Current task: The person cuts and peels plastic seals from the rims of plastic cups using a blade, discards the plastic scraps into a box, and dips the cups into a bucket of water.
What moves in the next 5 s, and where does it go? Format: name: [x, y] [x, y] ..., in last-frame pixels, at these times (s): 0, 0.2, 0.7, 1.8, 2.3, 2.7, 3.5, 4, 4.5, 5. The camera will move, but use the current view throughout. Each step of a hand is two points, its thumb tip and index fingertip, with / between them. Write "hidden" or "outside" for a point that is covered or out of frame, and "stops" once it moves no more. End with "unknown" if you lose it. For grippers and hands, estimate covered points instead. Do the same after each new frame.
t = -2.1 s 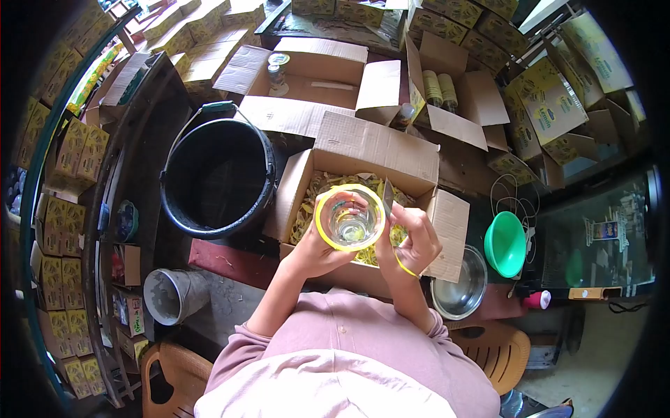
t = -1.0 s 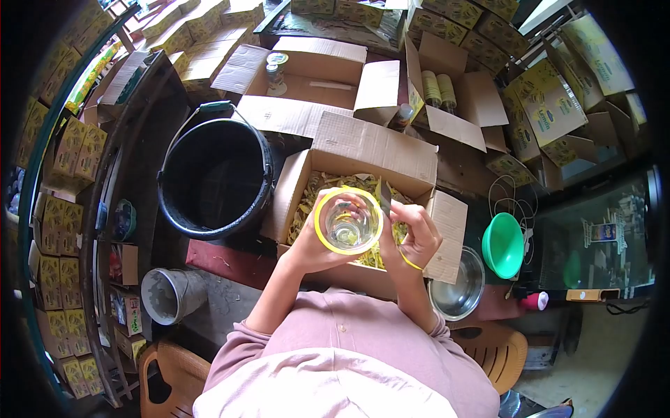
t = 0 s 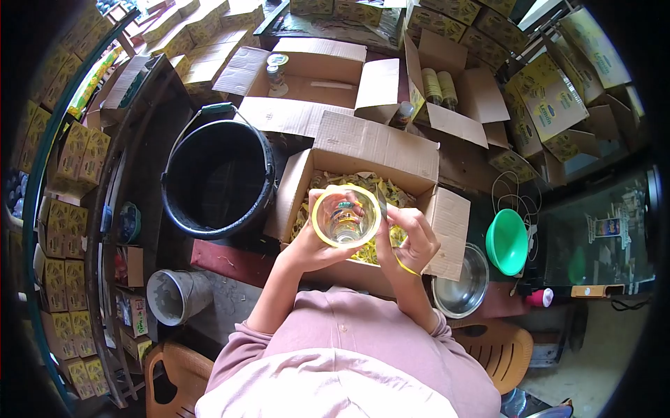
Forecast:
thin yellow plastic seal strip: [400, 262] [403, 258] [397, 268] [401, 263] [397, 267] [400, 266] [401, 267] [404, 262] [402, 263] [386, 259]
left hand: [361, 248]/[345, 195] [359, 255]/[351, 202] [355, 239]/[344, 185] [363, 245]/[349, 194] [361, 244]/[344, 193] [362, 248]/[350, 197] [364, 251]/[353, 196] [363, 252]/[357, 202] [362, 252]/[359, 204] [366, 246]/[353, 195]

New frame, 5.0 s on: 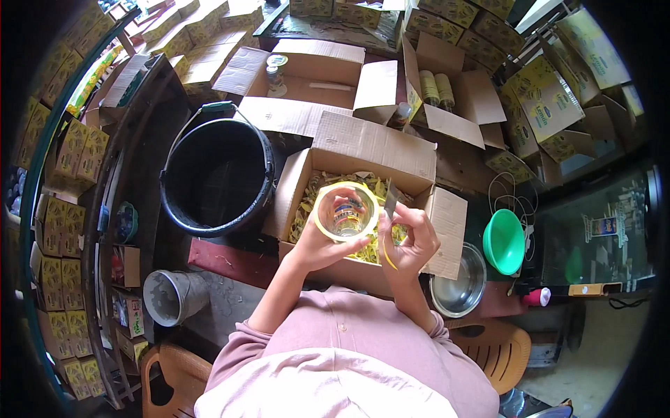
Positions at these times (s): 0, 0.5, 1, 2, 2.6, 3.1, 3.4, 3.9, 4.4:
clear plastic drink cup: [347, 214] [348, 217] [347, 214] [347, 214] [347, 212] [349, 215] [337, 217] [333, 221] [335, 222]
flat metal blade: [390, 202] [390, 202] [388, 207] [385, 201] [383, 201] [385, 204] [406, 184] [412, 227] [424, 266]
thin yellow plastic seal strip: [386, 254] [387, 254] [382, 256] [378, 253] [377, 247] [380, 247] [400, 225] hidden hidden
left hand: [366, 241]/[353, 190] [368, 241]/[349, 189] [366, 239]/[344, 193] [357, 238]/[346, 193] [354, 238]/[348, 192] [357, 239]/[353, 194] [348, 235]/[345, 190] [340, 236]/[339, 192] [326, 208]/[335, 192]
right hand: [385, 217]/[392, 204] [384, 220]/[393, 209] [382, 222]/[391, 213] [381, 217]/[387, 208] [380, 218]/[386, 210] [382, 220]/[386, 210] [403, 202]/[409, 187] [414, 240]/[430, 214] [420, 268]/[442, 258]

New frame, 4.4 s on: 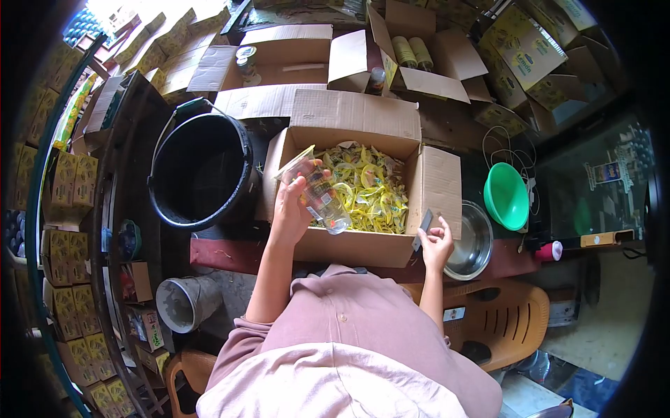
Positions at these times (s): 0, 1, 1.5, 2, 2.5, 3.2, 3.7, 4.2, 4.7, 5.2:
clear plastic drink cup: [316, 191] [218, 170] [287, 95] [385, 67] [378, 84] [377, 77] stops
plastic cup with yellow lemon lid: [248, 72] [248, 72] [248, 72] [248, 72] [248, 72] [248, 72] [251, 74] [303, 108] [314, 251] [317, 251]
left hand: [299, 176]/[309, 160] [200, 184]/[215, 158] [171, 203]/[175, 192] [179, 185]/[174, 181] [182, 181]/[181, 178] [178, 181]/[172, 183] [170, 196]/[168, 193] [231, 190]/[231, 175] [299, 234]/[309, 223] [328, 252]/[315, 232]
right hand: [419, 231]/[440, 217] [212, 191]/[212, 142] [295, 96]/[307, 83] [377, 68]/[389, 62] [365, 95]/[377, 85] [268, 63]/[271, 49] [245, 72]/[255, 68] [307, 133]/[316, 100] [398, 250]/[412, 245] [421, 235]/[430, 235]

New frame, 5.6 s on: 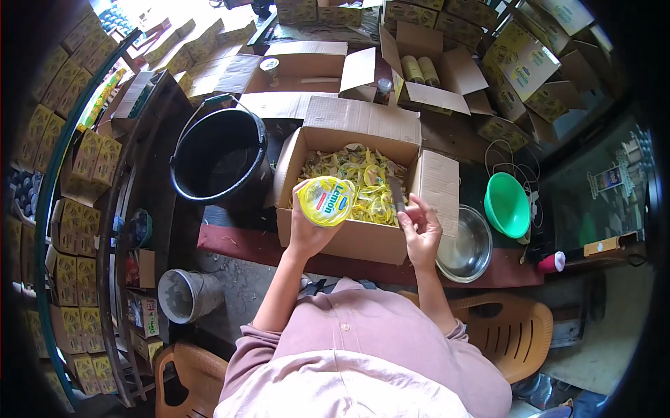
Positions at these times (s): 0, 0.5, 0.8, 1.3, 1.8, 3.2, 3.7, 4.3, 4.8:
flat metal blade: [397, 195] [315, 172] [334, 165] [328, 171] [311, 173] [291, 181] [301, 173] [285, 149] [202, 154]
plastic cup with yellow lemon lid: [326, 203] [304, 182] [239, 161] [211, 162] [206, 163] [205, 164] [207, 163] stops
left hand: [346, 212]/[318, 181] [330, 196]/[294, 159] [265, 168]/[230, 145] [227, 160]/[201, 149] [222, 162]/[199, 152] [224, 163]/[197, 154] [226, 166]/[198, 154] [229, 166]/[198, 152] [229, 165]/[203, 149]
right hand: [401, 214]/[410, 197] [338, 186]/[329, 170] [339, 176]/[343, 161] [327, 178]/[328, 167] [307, 181]/[307, 167] [298, 187]/[303, 168] [303, 182]/[310, 166] [290, 161]/[289, 148] [219, 158]/[207, 155]

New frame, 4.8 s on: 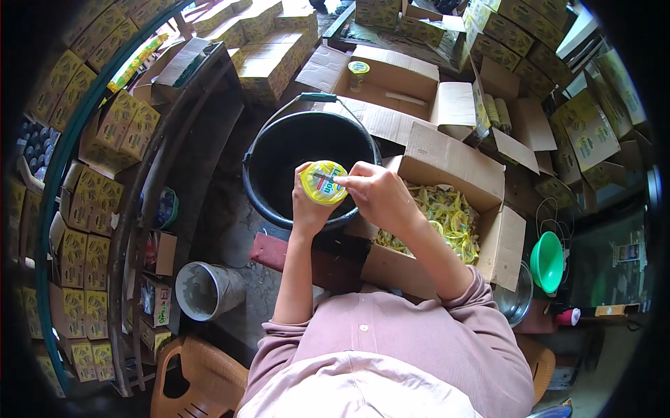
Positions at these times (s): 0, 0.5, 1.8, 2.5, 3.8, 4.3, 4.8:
flat metal blade: [329, 178] [329, 177] [366, 169] [326, 175] [328, 181] [362, 203] [470, 261]
plastic cup with yellow lemon lid: [325, 183] [326, 183] [320, 176] [319, 180] [322, 181] [320, 177] [301, 189]
left hand: [347, 193]/[315, 164] [348, 195]/[318, 163] [339, 191]/[308, 165] [342, 185]/[301, 172] [343, 187]/[305, 171] [338, 182]/[300, 166] [320, 191]/[321, 158]
right hand: [353, 189]/[337, 181] [351, 187]/[336, 180] [395, 176]/[379, 172] [341, 187]/[331, 175] [344, 192]/[334, 184] [377, 216]/[368, 205] [471, 274]/[475, 261]

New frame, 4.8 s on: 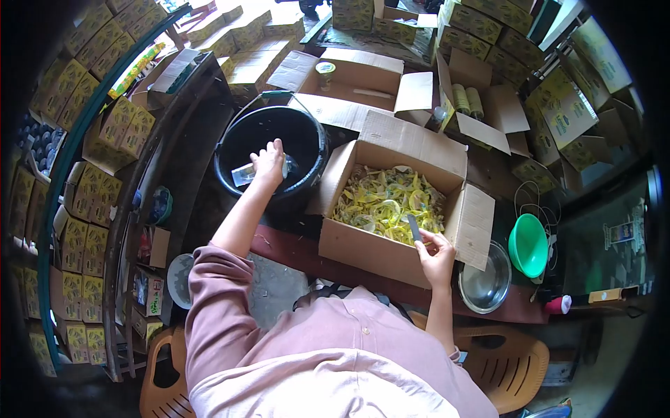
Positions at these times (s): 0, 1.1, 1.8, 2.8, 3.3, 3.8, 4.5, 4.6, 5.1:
flat metal blade: [415, 229] [432, 243] [437, 242] [441, 230] [437, 220] [443, 214] [442, 213] [441, 216] [436, 211]
plastic cup with yellow lemon lid: [260, 170] [255, 168] [253, 170] [262, 178] [267, 165] [267, 175] [255, 177] [253, 168] [264, 156]
left hand: [277, 172]/[276, 144] [273, 170]/[276, 165] [264, 186]/[266, 156] [262, 198]/[253, 182] [268, 191]/[258, 179] [264, 192]/[253, 183] [251, 195]/[246, 172] [248, 188]/[243, 164] [265, 177]/[256, 145]
right hand: [418, 243]/[420, 229] [434, 257]/[439, 244] [439, 256]/[444, 244] [442, 245]/[446, 234] [439, 232]/[443, 221] [444, 227]/[448, 216] [444, 226]/[447, 215] [443, 227]/[446, 217] [439, 222]/[441, 212]

